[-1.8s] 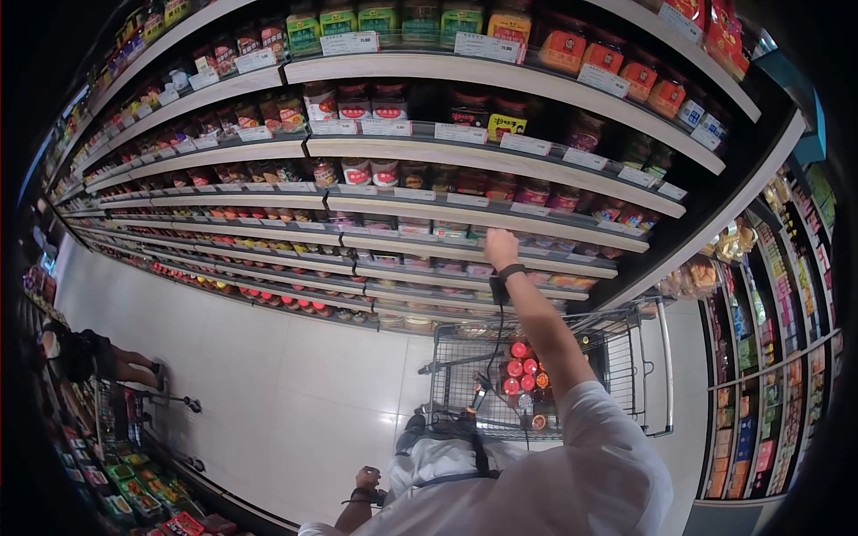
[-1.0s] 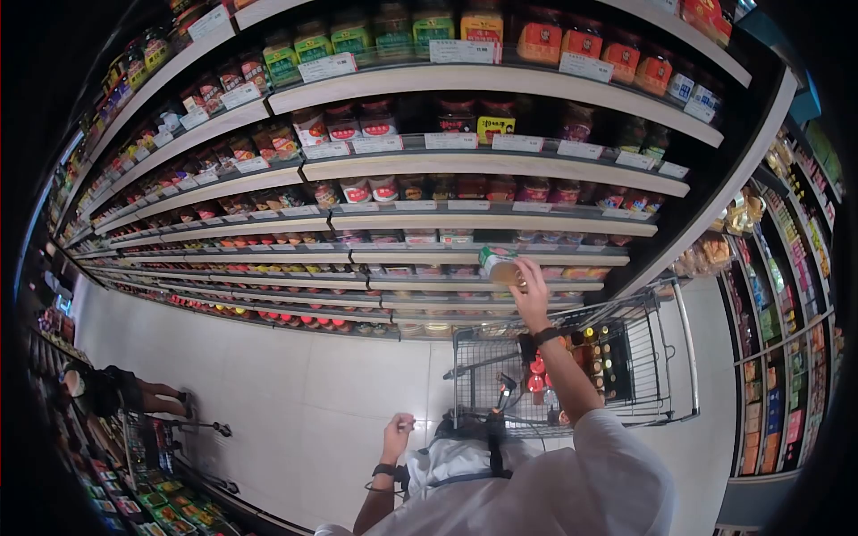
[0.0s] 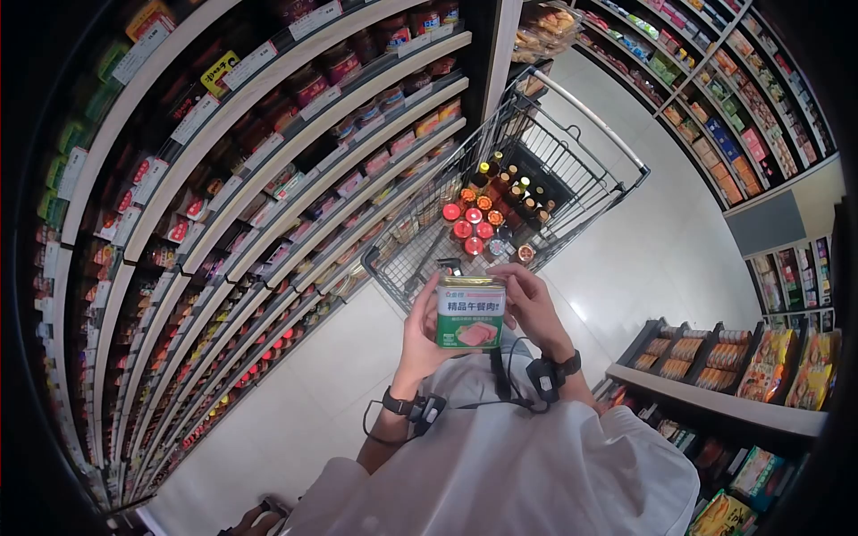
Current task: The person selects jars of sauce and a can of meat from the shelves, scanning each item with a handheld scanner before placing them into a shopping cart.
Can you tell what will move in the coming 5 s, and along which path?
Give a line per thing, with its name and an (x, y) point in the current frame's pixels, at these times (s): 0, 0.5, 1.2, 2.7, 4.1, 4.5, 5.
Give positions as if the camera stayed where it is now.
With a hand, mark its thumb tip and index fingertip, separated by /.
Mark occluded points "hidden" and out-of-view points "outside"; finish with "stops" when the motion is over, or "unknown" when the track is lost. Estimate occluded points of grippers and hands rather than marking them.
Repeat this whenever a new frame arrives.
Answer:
green and white luncheon meat can: (471, 314) (469, 319) (466, 323) (448, 326) (507, 253) stops
left hand: (480, 346)/(436, 272) (484, 355)/(430, 280) (476, 345)/(429, 292) (472, 354)/(417, 295) (462, 340)/(448, 329) stops
right hand: (507, 275)/(488, 275) (506, 284)/(490, 275) (490, 289)/(438, 286) (468, 290)/(455, 276) (496, 262)/(513, 246) (499, 264)/(506, 246) (497, 264)/(505, 243)

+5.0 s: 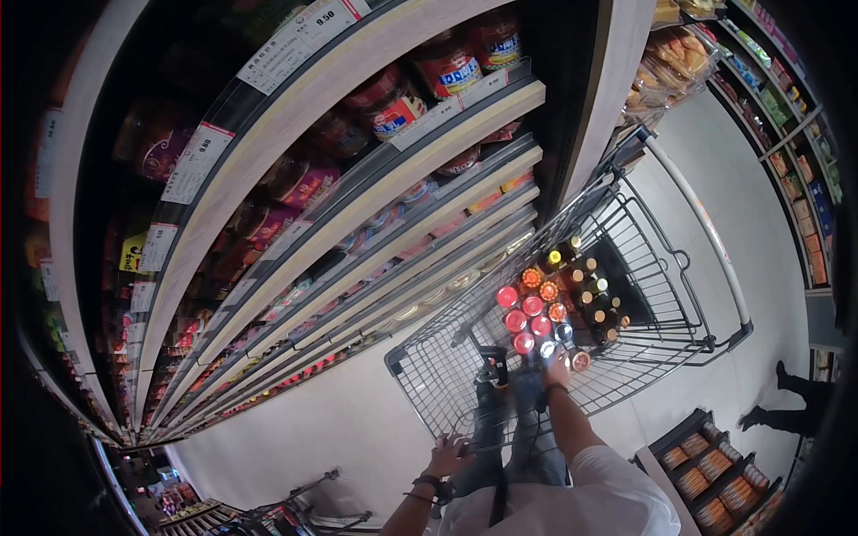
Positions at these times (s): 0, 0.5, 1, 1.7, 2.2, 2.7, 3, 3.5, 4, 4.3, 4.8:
green and white luncheon meat can: (558, 358) (548, 366) (535, 397) (535, 397) (535, 397) (535, 397) (535, 397) (535, 397) (542, 384) stops
left hand: (476, 458)/(470, 440) (475, 454)/(472, 438) (450, 466)/(457, 450) (451, 455)/(452, 450) (415, 437)/(419, 424) (409, 421)/(413, 415) (410, 417)/(409, 411) (415, 413)/(414, 406) (417, 407)/(413, 406) stops
right hand: (545, 365)/(562, 343) (532, 386)/(541, 375) (513, 458)/(524, 436) (503, 466)/(513, 448) (488, 458)/(498, 454) (439, 460)/(447, 452) (442, 458)/(448, 451) (500, 397)/(506, 398) (508, 387)/(524, 375) (513, 390)/(531, 376) (517, 388)/(534, 374)

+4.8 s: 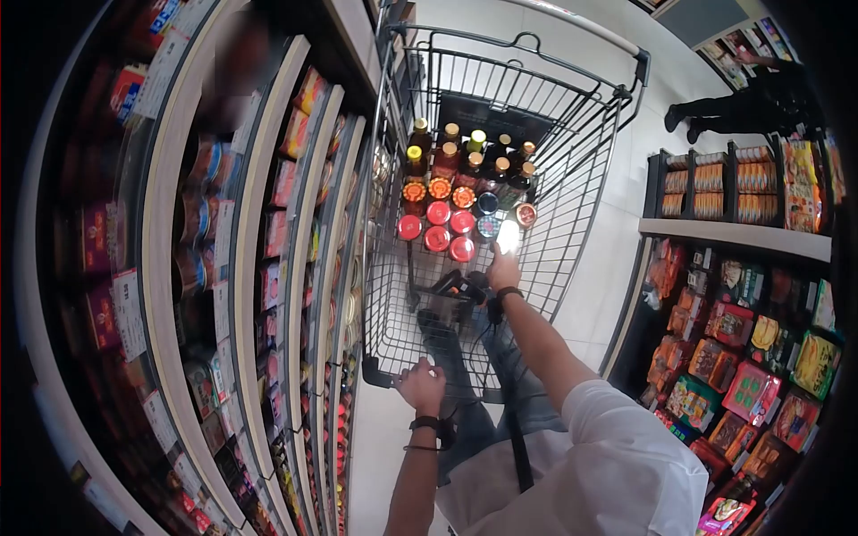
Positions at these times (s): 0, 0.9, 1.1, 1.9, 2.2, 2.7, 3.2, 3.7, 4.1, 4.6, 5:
green and white luncheon meat can: (508, 239) (422, 352) (402, 372) (331, 466) (324, 470) (331, 480) (326, 493) (204, 415) (200, 381) (206, 376) hidden
black handheld barcode scanner: (457, 285) (439, 290) (453, 285) (462, 417) (443, 493) (458, 462) (483, 395) (560, 345) (582, 332) (578, 329) (595, 313)
left hand: (430, 368)/(427, 371) (407, 341)/(412, 332) (378, 361)/(390, 349) (317, 449)/(328, 439) (308, 455)/(317, 443) (318, 466)/(314, 444) (342, 478)/(315, 484) (232, 412)/(223, 420) (221, 380)/(204, 375) (203, 357)/(188, 352) (241, 401)/(215, 389)
right hand: (494, 268)/(494, 241) (444, 304)/(437, 302) (455, 304)/(465, 278) (486, 449)/(469, 427) (482, 534)/(459, 523) (496, 506)/(472, 497) (480, 465)/(481, 437) (549, 405)/(552, 381) (566, 382)/(570, 366) (566, 378)/(567, 361) (584, 351)/(582, 336)

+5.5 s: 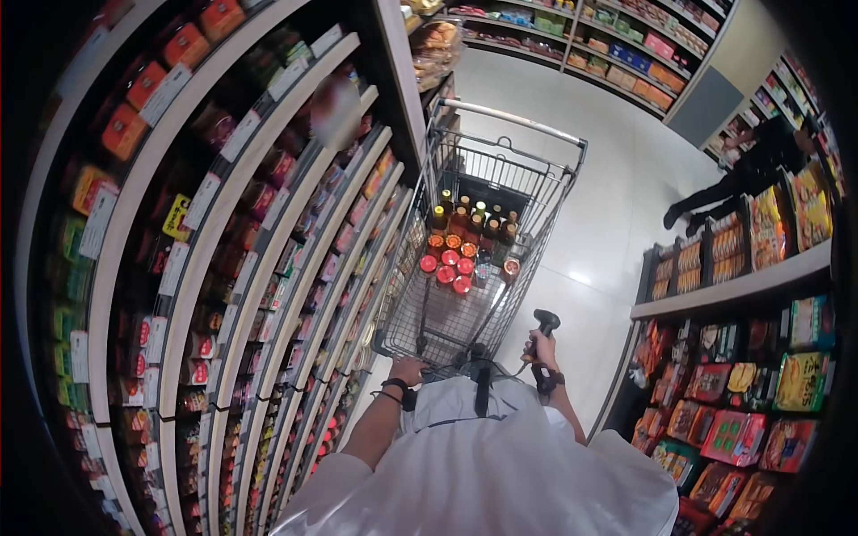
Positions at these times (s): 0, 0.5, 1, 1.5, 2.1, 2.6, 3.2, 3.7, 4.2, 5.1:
black handheld barcode scanner: (544, 328) (542, 289) (539, 289) (537, 289) (537, 287) (534, 287) (490, 271) (465, 281) (454, 297) (465, 321)
sauce jar with checkered red label: (484, 272) (484, 272) (484, 272) (481, 272) (487, 282) (445, 283) (422, 307) (416, 309) (407, 323) (388, 307)
left hand: (419, 379)/(426, 367) (422, 365)/(420, 364) (477, 272)/(476, 256) (484, 287)/(484, 261) (492, 288)/(489, 270) (436, 262)/(440, 261) (410, 277)/(413, 283) (372, 295)/(410, 278) (358, 300)/(402, 282) (353, 295)/(380, 279)
right hand: (531, 329)/(535, 331) (517, 288)/(546, 292) (517, 296)/(539, 291) (517, 298)/(536, 294) (517, 294)/(533, 292) (516, 294)/(537, 289) (489, 299)/(492, 290) (452, 326)/(454, 291) (440, 357)/(446, 304) (478, 344)/(472, 333)

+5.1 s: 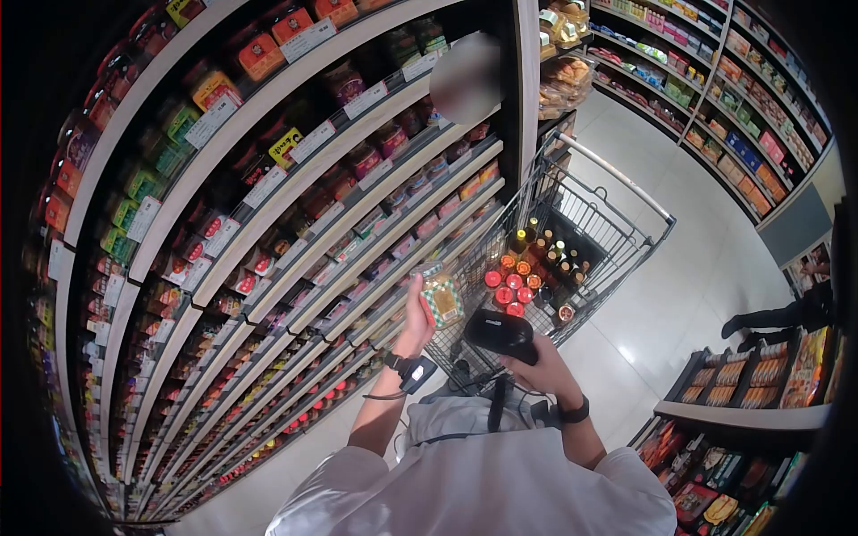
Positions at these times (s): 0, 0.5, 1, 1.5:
black handheld barcode scanner: (501, 335) (493, 337) (522, 302) (506, 351)
sauce jar with checkered red label: (441, 299) (436, 296) (426, 305) (408, 337)
left hand: (415, 274)/(445, 272) (418, 278)/(428, 272) (411, 285)/(425, 288) (397, 321)/(404, 327)
right hand: (503, 360)/(503, 349) (497, 360)/(497, 336) (515, 307)/(513, 308) (498, 351)/(500, 355)

